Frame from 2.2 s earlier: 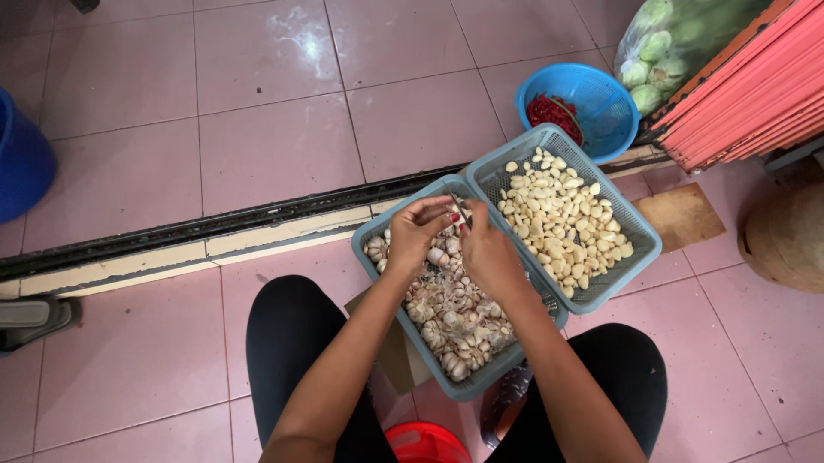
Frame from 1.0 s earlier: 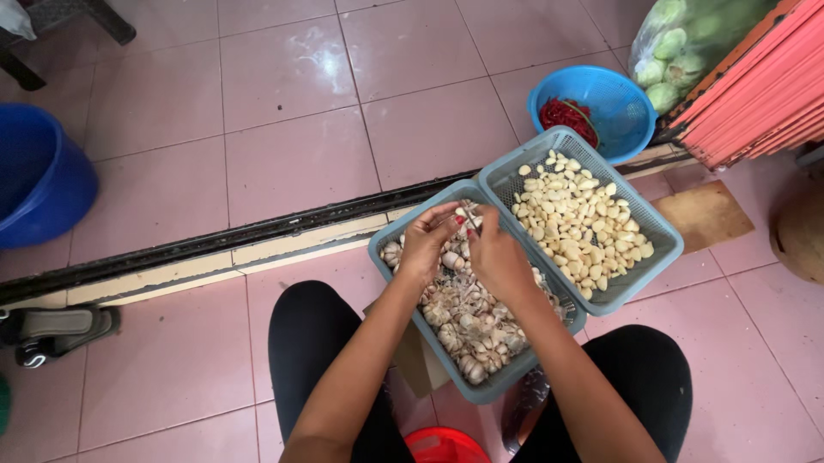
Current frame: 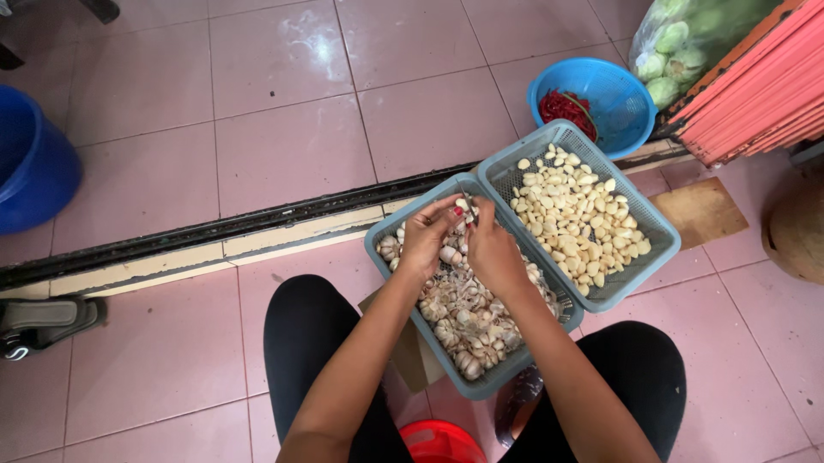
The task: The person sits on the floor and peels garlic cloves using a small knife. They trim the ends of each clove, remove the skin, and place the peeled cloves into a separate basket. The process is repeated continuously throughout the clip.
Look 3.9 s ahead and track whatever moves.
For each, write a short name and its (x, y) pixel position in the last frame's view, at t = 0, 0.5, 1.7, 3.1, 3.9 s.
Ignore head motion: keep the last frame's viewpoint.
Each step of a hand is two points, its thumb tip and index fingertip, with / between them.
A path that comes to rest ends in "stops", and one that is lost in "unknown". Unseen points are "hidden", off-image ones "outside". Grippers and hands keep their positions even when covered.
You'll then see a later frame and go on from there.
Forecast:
small knife: (471, 207) (473, 207) (470, 205) (501, 204) (471, 209)
right hand: (469, 229)/(480, 202) (474, 226)/(481, 201) (472, 226)/(479, 201) (498, 219)/(507, 200) (482, 231)/(478, 203)

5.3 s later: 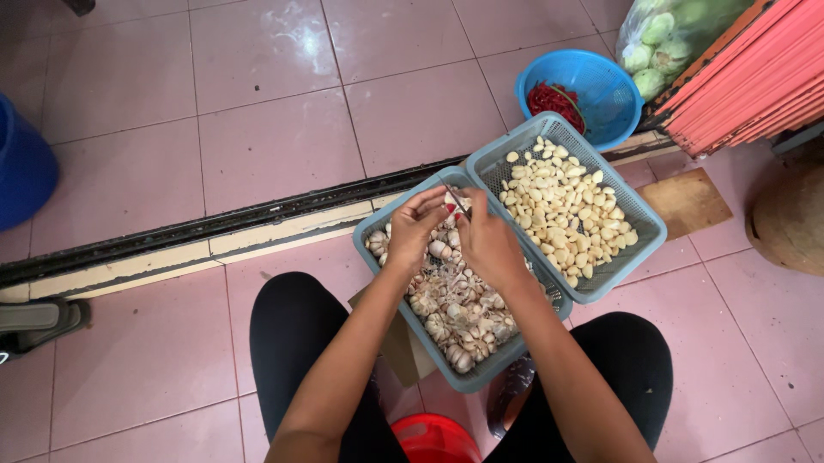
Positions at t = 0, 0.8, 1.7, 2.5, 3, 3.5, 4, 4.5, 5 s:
small knife: (460, 205) (457, 204) (466, 207) (458, 205) (466, 202) (482, 216) (457, 208) stops
right hand: (461, 220)/(471, 193) (461, 219)/(463, 198) (466, 221)/(473, 200) (460, 226)/(463, 199) (468, 222)/(474, 195) (469, 223)/(485, 211) (455, 223)/(460, 198) (466, 222)/(465, 194) (454, 223)/(459, 197)

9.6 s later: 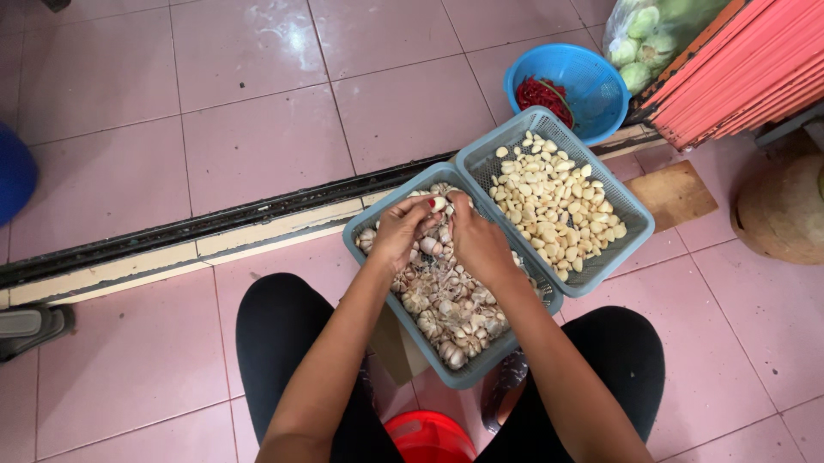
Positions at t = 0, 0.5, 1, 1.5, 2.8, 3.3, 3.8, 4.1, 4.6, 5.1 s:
small knife: (451, 202) (464, 205) (464, 219) (490, 221) (476, 209) (462, 211) (468, 211) (464, 212) (481, 224) (454, 197)
garlic clove: (439, 203) (438, 201) (453, 216) (476, 233) hidden hidden hidden hidden hidden hidden
garlic clove: hidden hidden hidden hidden (444, 213) (437, 222) (436, 213) (435, 204) (443, 215) (427, 196)
papery garlic bulb piece: hidden hidden hidden hidden (453, 215) (449, 227) (451, 225) (455, 233) hidden hidden
left hand: (428, 202)/(436, 197) (432, 206)/(437, 194) (440, 215)/(444, 210) (466, 235)/(469, 224) (442, 224)/(442, 199) (435, 231)/(441, 209) (439, 223)/(439, 204) (434, 210)/(437, 200) (441, 223)/(444, 209) (425, 200)/(424, 188)
right hand: (452, 218)/(454, 198) (462, 218)/(470, 201) (466, 232)/(467, 212) (479, 242)/(483, 226) (453, 233)/(464, 208) (448, 240)/(457, 219) (451, 237)/(466, 220) (455, 237)/(468, 221) (458, 215)/(456, 219) (456, 219)/(457, 199)

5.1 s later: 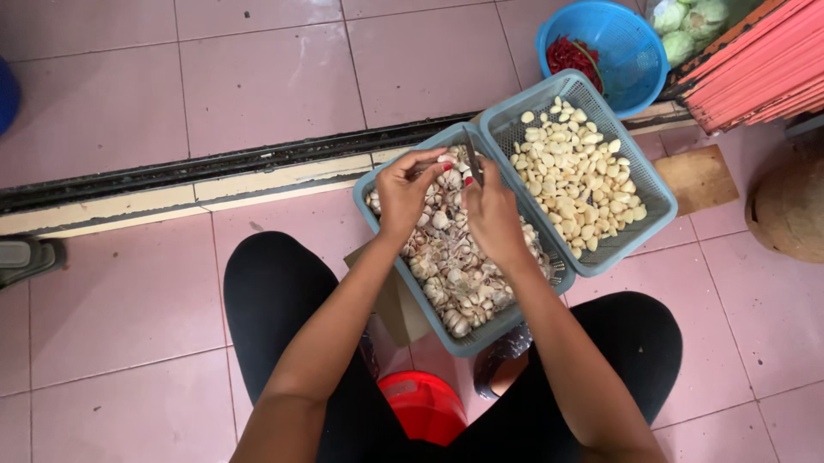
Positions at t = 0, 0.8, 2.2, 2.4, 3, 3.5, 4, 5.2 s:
small knife: (474, 163) (467, 153) (491, 162) (490, 172) (485, 180) (476, 170) (470, 170) (484, 174)
garlic clove: (445, 159) (450, 151) (451, 174) (463, 183) (462, 185) (463, 173) (461, 177) (465, 185)
left hand: (443, 164)/(443, 150) (445, 157)/(447, 144) (449, 179)/(455, 165) (453, 184)/(459, 175) (457, 189)/(462, 176) (458, 179)/(457, 168) (456, 182)/(455, 172) (457, 186)/(462, 176)
right hand: (474, 187)/(476, 165) (465, 174)/(476, 146) (485, 178)/(494, 159) (479, 188)/(486, 177) (485, 202)/(486, 189) (472, 194)/(482, 166) (475, 197)/(483, 185) (471, 182)/(480, 176)

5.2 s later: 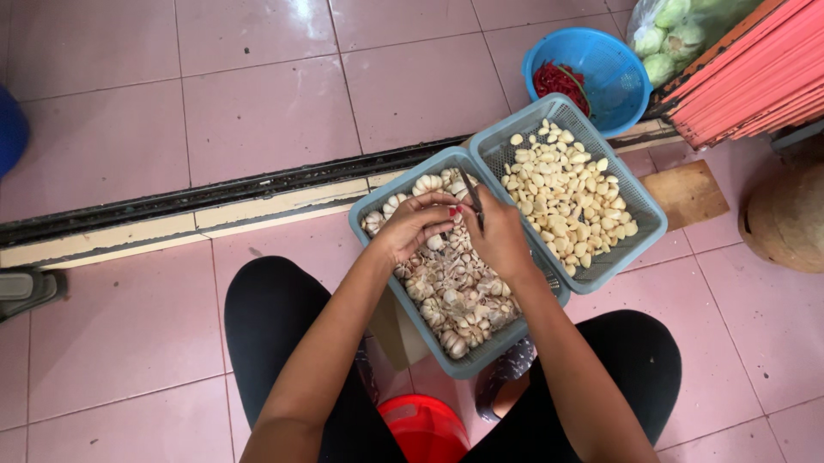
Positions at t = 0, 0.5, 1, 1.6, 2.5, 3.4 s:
small knife: (474, 199) (499, 180) (459, 194) stops
garlic clove: (457, 210) (462, 225) (449, 196) (448, 201) (454, 204) (444, 192)
left hand: (449, 211)/(454, 201) (457, 223)/(465, 210) (444, 200)/(444, 190) (439, 205)/(440, 195) (446, 207)/(452, 197) (434, 197)/(441, 186)
right hand: (461, 207)/(470, 201) (488, 198)/(489, 196) (461, 218)/(467, 192) (468, 215)/(468, 201) (473, 216)/(469, 203) (455, 216)/(462, 193)

